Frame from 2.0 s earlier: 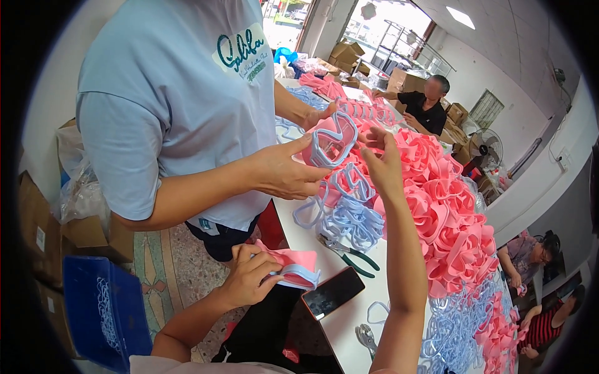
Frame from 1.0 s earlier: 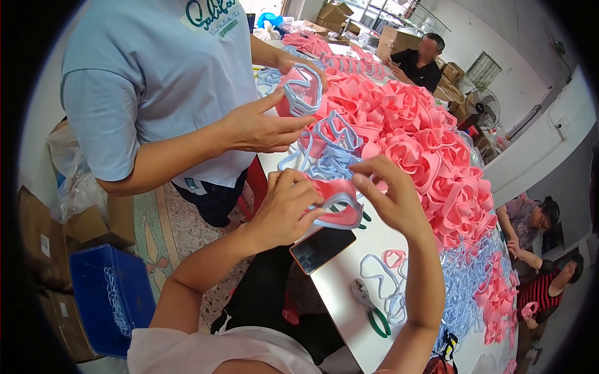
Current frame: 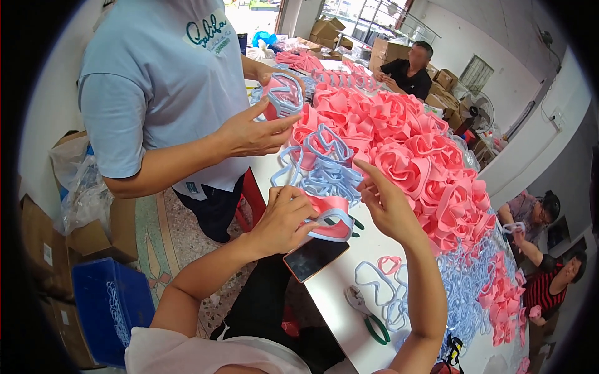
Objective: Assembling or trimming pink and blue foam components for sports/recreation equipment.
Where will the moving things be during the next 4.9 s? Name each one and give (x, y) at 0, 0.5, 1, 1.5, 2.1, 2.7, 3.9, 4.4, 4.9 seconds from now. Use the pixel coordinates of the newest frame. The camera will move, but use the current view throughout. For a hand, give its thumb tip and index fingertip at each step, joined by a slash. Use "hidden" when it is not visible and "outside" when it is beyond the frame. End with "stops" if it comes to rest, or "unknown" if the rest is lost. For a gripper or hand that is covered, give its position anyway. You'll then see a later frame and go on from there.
pink and blue assembled swim mask: (326, 217) (343, 218) (368, 236) (372, 236) (360, 241) (339, 240) (353, 257) (353, 259) (358, 244)
green-handled slip-joint pliers: (366, 314) (366, 314) (366, 314) (366, 314) (360, 313) (379, 302) (394, 284) (396, 282) (388, 286)
left hand: (315, 229)/(316, 217) (330, 229)/(332, 217) (357, 251)/(361, 244) (363, 252)/(369, 241) (352, 248)/(351, 239) (328, 246)/(329, 235) (338, 265)/(344, 255) (343, 266)/(342, 256) (351, 248)/(346, 239)
right hand: (363, 193)/(360, 165) (375, 208)/(372, 193) (375, 256)/(378, 245) (376, 255)/(381, 249) (359, 341)/(375, 324) (393, 325)/(394, 313) (420, 291)/(423, 286) (419, 294)/(423, 291) (397, 311)/(401, 295)

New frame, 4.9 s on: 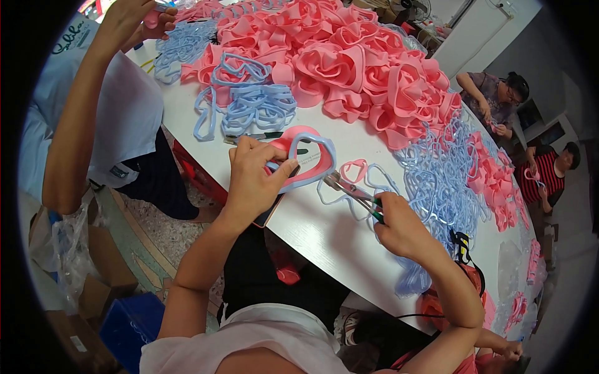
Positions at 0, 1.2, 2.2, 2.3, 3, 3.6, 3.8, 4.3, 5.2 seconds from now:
pink and blue assembled swim mask: (301, 159) (299, 193) (332, 220) (334, 223) (337, 202) (348, 180) (350, 176) (351, 175) (352, 181)
green-handled slip-joint pliers: (359, 195) (355, 196) (348, 238) stops
left hand: (294, 167)/(285, 158) (303, 194)/(305, 181) (317, 218)/(326, 207) (317, 220)/(327, 208) (321, 199)/(326, 175) (346, 218)/(345, 199) (345, 216)/(342, 200) (337, 210)/(335, 206) (334, 241)/(337, 231)
right hand: (381, 222)/(379, 201) (396, 195)/(394, 185) (340, 207)/(347, 196) (340, 207)/(346, 201) (382, 201)/(364, 190) (372, 208)/(375, 199) (372, 211)/(379, 202) (365, 219)/(378, 208) (373, 220)/(379, 210)

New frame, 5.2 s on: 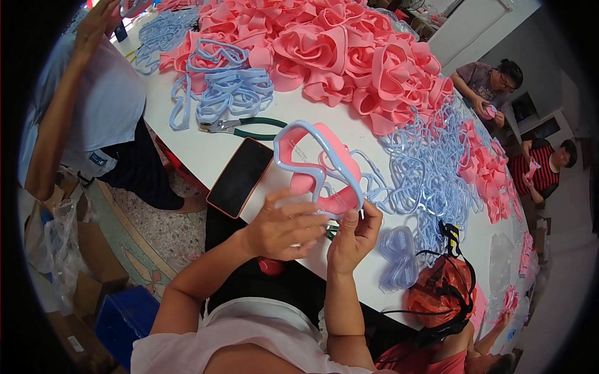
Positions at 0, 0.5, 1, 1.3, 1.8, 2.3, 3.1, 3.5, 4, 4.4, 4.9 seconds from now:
pink and blue assembled swim mask: (318, 168) (339, 180) (464, 189) (475, 237) (471, 231) (471, 231) hidden hidden hidden hidden hidden
light blue mask frame: hidden hidden hidden hidden hidden (237, 64) (252, 145) (257, 155) (318, 200) (302, 218) (294, 216)
pink silicone mask skirt: hidden hidden hidden hidden hidden hidden hidden (418, 89) (305, 200) (299, 205) (292, 214)
left hand: (308, 233)/(310, 223) (296, 171)/(294, 138) (274, 173)/(275, 150) (267, 183)/(269, 162) (238, 187)/(241, 172) (184, 191)/(188, 177) (206, 153)/(224, 141) (202, 167)/(228, 165) (265, 196)/(285, 200) (265, 209)/(270, 203) (250, 213)/(262, 204)
right hand: (350, 211)/(357, 200) (351, 205)/(365, 187) (462, 213)/(474, 205) (484, 234)/(487, 229) (341, 124)/(340, 110) (262, 69)/(266, 68) (396, 85)/(414, 78) (403, 82)/(412, 80) (314, 231)/(320, 225) (338, 218)/(346, 195) (324, 208)/(327, 196)

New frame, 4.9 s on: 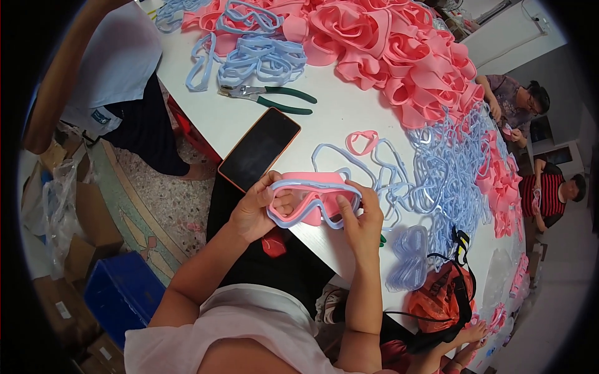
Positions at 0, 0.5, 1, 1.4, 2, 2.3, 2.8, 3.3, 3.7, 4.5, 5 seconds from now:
light blue mask frame: (314, 199) (322, 197) (328, 209) (328, 212) (324, 209) (327, 217) (326, 215) (324, 207) stops
pink silicone mask skirt: (312, 197) (320, 201) (326, 213) (327, 215) (322, 217) (325, 226) (324, 221) (322, 214) (319, 212) (320, 211) (321, 217)
left hand: (268, 191)/(281, 182) (282, 193)/(282, 176) (291, 199)/(302, 182) (289, 198)/(303, 186) (278, 185)/(290, 175) (282, 193)/(296, 181) (283, 191)/(296, 179) (277, 181)/(290, 169) (272, 181)/(287, 169) (277, 182)/(289, 170) (280, 189)/(297, 179)
right hand: (345, 196)/(350, 182) (353, 201)/(365, 182) (358, 205)/(362, 193) (359, 211)/(372, 199) (361, 250)/(345, 210) (358, 242)/(347, 219) (339, 242)/(349, 218) (350, 254)/(350, 212) (355, 234)/(360, 217) (346, 234)/(366, 212) (352, 232)/(377, 197)

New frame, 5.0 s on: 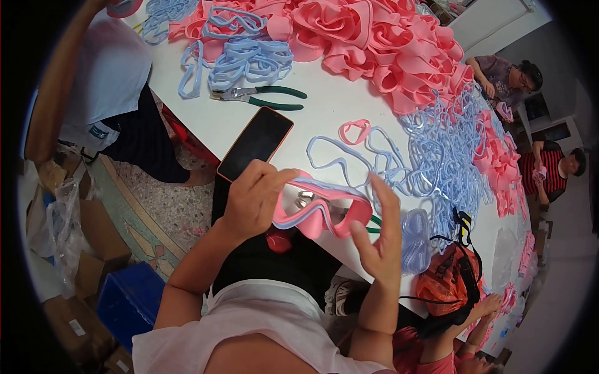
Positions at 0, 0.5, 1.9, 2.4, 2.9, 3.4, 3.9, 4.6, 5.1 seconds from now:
light blue mask frame: (318, 198) (314, 202) (331, 220) (331, 208) (339, 214) (341, 217) (341, 214) (333, 233) (341, 203)
pink silicone mask skirt: (320, 207) (315, 211) (330, 229) (330, 214) (338, 223) (341, 226) (340, 223) (331, 244) (337, 210)
clear mask lens: hidden hidden hidden (413, 236) (350, 228) (336, 222) (334, 218) (331, 232) (343, 204)
left hand: (278, 183)/(293, 171) (291, 193)/(303, 171) (324, 244)/(326, 189) (319, 230)/(312, 171) (333, 254)/(322, 180) (337, 264)/(322, 202) (335, 260)/(321, 213) (315, 274)/(318, 224) (327, 209)/(342, 196)
right hand: (352, 218)/(373, 182) (344, 207)/(343, 188) (343, 217)/(347, 199) (420, 246)/(433, 238) (384, 241)/(386, 217) (356, 245)/(352, 212) (358, 239)/(354, 209) (345, 240)/(347, 218) (355, 210)/(359, 199)

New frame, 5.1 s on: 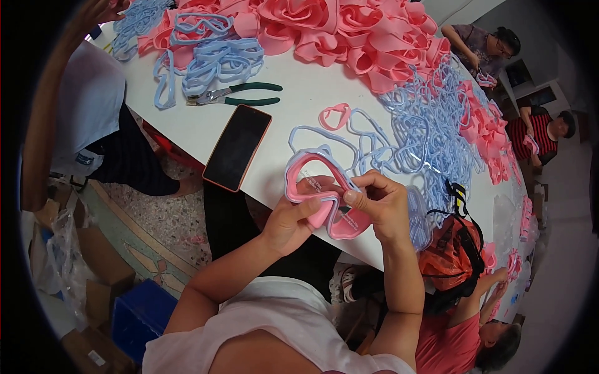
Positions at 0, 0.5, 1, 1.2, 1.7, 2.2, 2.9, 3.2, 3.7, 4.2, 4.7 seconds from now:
light blue mask frame: (328, 190) (322, 190) (337, 185) (329, 193) (325, 178) (327, 196) (322, 195) (315, 196) (293, 195) (258, 171) (260, 146)
pink silicone mask skirt: (325, 197) (319, 197) (333, 192) (326, 200) (322, 185) (324, 203) (321, 204) (314, 204) (292, 204) (261, 180) (262, 154)
clear mask lens: (330, 191) (326, 190) (337, 183) (330, 190) (326, 175) (328, 193) (323, 191) (317, 192) (295, 192) (260, 168) (261, 143)
thin light blue mask frame: (373, 161) (373, 161) (373, 161) (373, 161) (373, 161) (373, 161) (373, 161) (373, 161) (372, 163) (384, 168) (418, 113)
left hand: (314, 198)/(328, 182) (320, 194)/(322, 188) (292, 180)/(296, 160) (299, 181)/(301, 146) (298, 170)/(296, 142) (291, 229)/(315, 185) (294, 221)/(306, 184) (291, 224)/(301, 189) (282, 223)/(274, 186) (254, 198)/(240, 164) (258, 180)/(238, 139)
right hand: (343, 195)/(346, 183) (339, 195)/(342, 182) (364, 204)/(368, 193) (361, 206)/(365, 192) (352, 199)/(357, 171) (362, 216)/(366, 182) (356, 236)/(361, 221) (361, 202)/(361, 188) (373, 166)/(371, 157) (384, 148)/(395, 154) (425, 125)/(428, 106)

